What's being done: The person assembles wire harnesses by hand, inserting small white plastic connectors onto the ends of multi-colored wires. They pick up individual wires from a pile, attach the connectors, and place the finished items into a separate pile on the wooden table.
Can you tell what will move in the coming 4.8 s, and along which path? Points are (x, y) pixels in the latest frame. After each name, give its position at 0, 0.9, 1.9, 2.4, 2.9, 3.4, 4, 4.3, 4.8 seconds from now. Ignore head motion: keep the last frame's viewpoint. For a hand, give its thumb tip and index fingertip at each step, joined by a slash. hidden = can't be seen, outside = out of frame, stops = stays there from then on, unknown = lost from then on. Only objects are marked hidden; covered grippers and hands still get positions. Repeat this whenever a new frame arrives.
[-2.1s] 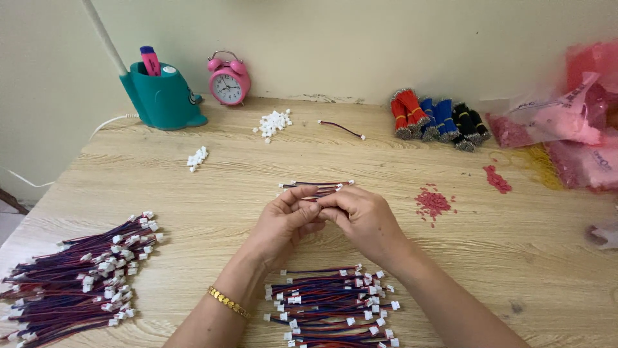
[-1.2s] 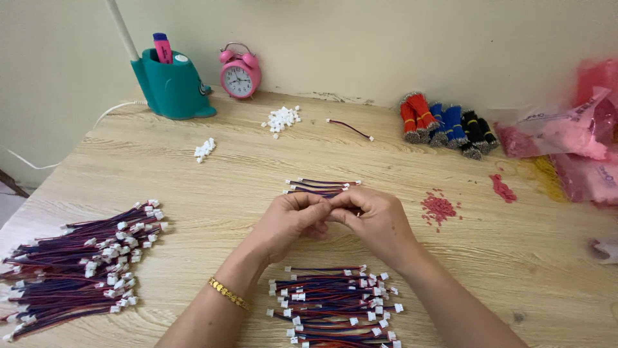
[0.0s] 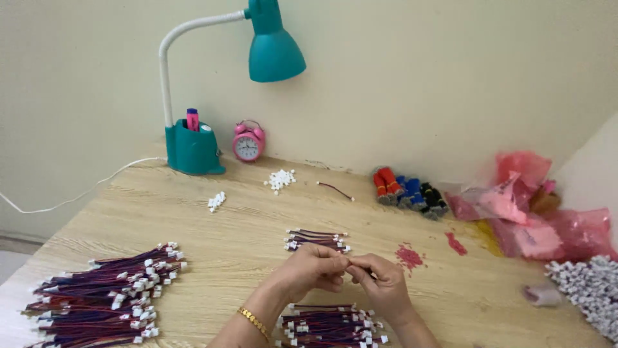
red and blue wire harness with white connectors: (350, 266) (337, 261) (328, 254) stops
left hand: (348, 261)/(347, 268) (333, 260)/(330, 251) (325, 255)/(321, 246) (325, 254)/(322, 245) (324, 253)/(321, 244) (325, 259)/(322, 248) (323, 256)/(320, 245) (326, 259)/(324, 249) (325, 254)/(322, 240)
right hand: (349, 267)/(346, 263) (338, 262)/(335, 259) (332, 252)/(331, 252) (334, 251)/(331, 250) (333, 252)/(330, 252) (336, 253)/(330, 257) (334, 256)/(334, 261) (335, 259)/(336, 264) (336, 258)/(332, 255)

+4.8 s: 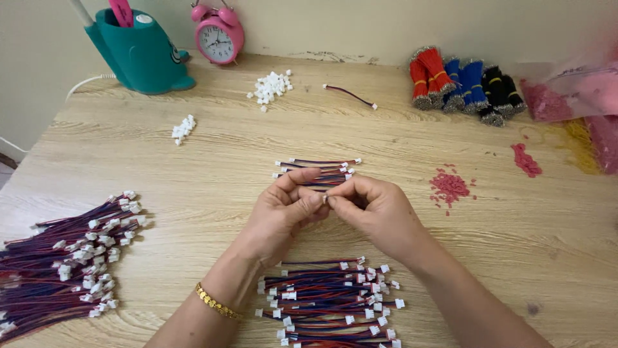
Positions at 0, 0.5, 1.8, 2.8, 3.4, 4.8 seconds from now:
red and blue wire harness with white connectors: (326, 198) (319, 187) hidden hidden hidden hidden
red and blue wire harness with white connectors: hidden hidden (335, 197) (340, 201) (307, 199) (309, 203)
left hand: (320, 195)/(319, 175) (317, 186)/(313, 168) (298, 199)/(305, 195) (306, 202)/(309, 200) (303, 195)/(305, 197) (304, 198)/(306, 189)
right hand: (333, 203)/(327, 199) (320, 197)/(317, 185) (436, 197)/(437, 199) (381, 198)/(381, 204) (311, 212)/(308, 201) (310, 212)/(310, 197)

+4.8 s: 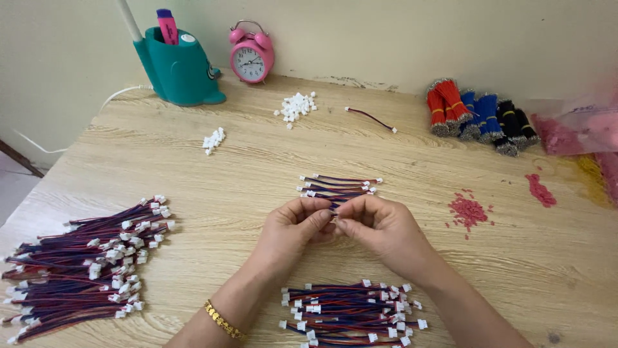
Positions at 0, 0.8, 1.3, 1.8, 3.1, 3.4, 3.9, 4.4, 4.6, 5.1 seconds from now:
right hand: (336, 226)/(336, 211) (339, 219)/(340, 214) (339, 219)/(336, 218) (337, 220)/(337, 214) (340, 218)/(337, 219) (342, 217)/(337, 216) (339, 217)/(335, 222) (345, 221)/(337, 221) (343, 224)/(336, 223) (341, 224)/(339, 227)

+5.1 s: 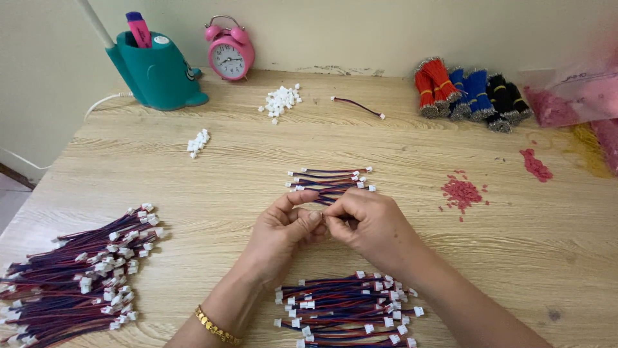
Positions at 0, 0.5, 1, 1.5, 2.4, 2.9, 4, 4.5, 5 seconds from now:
red and blue wire harness with white connectors: (322, 215) (323, 214) (320, 212) (325, 224) (323, 218) (323, 216) (334, 273) hidden hidden
left hand: (317, 213)/(315, 196) (317, 214)/(316, 198) (315, 215)/(312, 193) (322, 220)/(322, 201) (322, 217)/(319, 189) (320, 217)/(317, 187) (311, 204)/(310, 187) (315, 218)/(323, 209) (317, 221)/(323, 214)
right hand: (328, 219)/(327, 222) (325, 220)/(329, 222) (327, 219)/(320, 215) (327, 220)/(322, 226) (331, 222)/(324, 218) (331, 220)/(320, 219) (333, 277)/(346, 270) (402, 190)/(399, 190) (438, 209)/(447, 214)

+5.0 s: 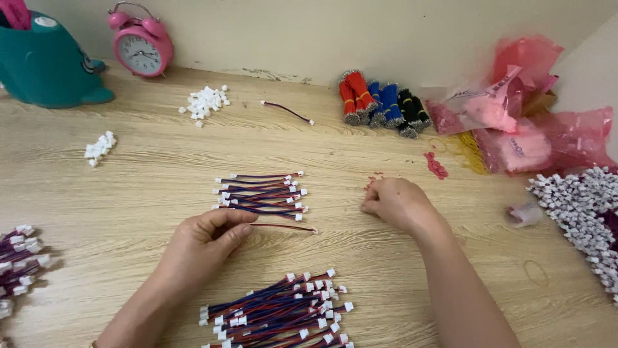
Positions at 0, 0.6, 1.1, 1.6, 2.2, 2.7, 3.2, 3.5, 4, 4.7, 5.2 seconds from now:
red and blue wire harness with white connectors: (275, 225) (269, 217) (260, 219) (242, 207) (242, 211) (242, 215) (241, 213) (243, 215) stops
left hand: (248, 229)/(256, 221) (248, 222)/(256, 211) (246, 212)/(253, 203) (239, 207)/(236, 195) (237, 215)/(235, 197) (240, 214)/(235, 195) (236, 212)/(233, 195) (238, 214)/(235, 195) (244, 219)/(244, 200) stops
right hand: (364, 208)/(372, 212) (307, 224)/(306, 211) (272, 233)/(270, 222) (244, 215)/(238, 207) (243, 217)/(244, 212) (244, 219)/(240, 220) (251, 218)/(239, 214) (252, 219)/(240, 215) (246, 226)/(244, 220) (246, 218)/(245, 215) (242, 216)/(236, 220)

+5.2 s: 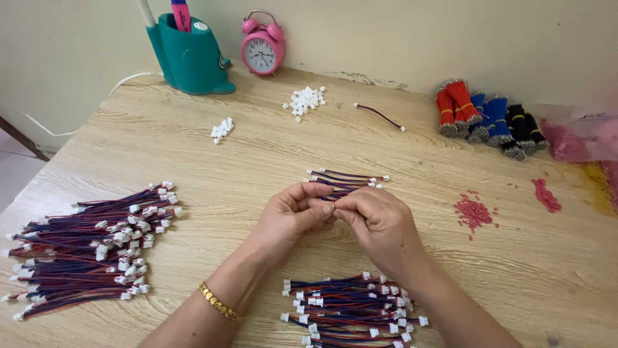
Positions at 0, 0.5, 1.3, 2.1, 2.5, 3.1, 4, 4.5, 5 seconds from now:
red and blue wire harness with white connectors: (333, 208) (332, 205) (334, 206) (345, 281) (346, 263) (350, 273) stops
red and blue wire harness with white connectors: hidden hidden hidden (339, 211) (343, 213) (367, 225) (381, 221) (347, 228) (349, 224)
left hand: (333, 208)/(330, 191) (327, 205)/(325, 187) (333, 207)/(332, 185) (318, 200)/(316, 186) (328, 204)/(336, 202) (337, 223)/(344, 218) (341, 227)/(348, 217) (326, 216)/(327, 229) (325, 220)/(328, 219)
right hand: (335, 206)/(330, 209) (342, 210)/(336, 205) (344, 210)/(334, 205) (351, 284)/(356, 276) (366, 262)/(375, 264) (404, 225)/(404, 235) (417, 198)/(412, 200) (363, 223)/(361, 223) (487, 220)/(479, 224)

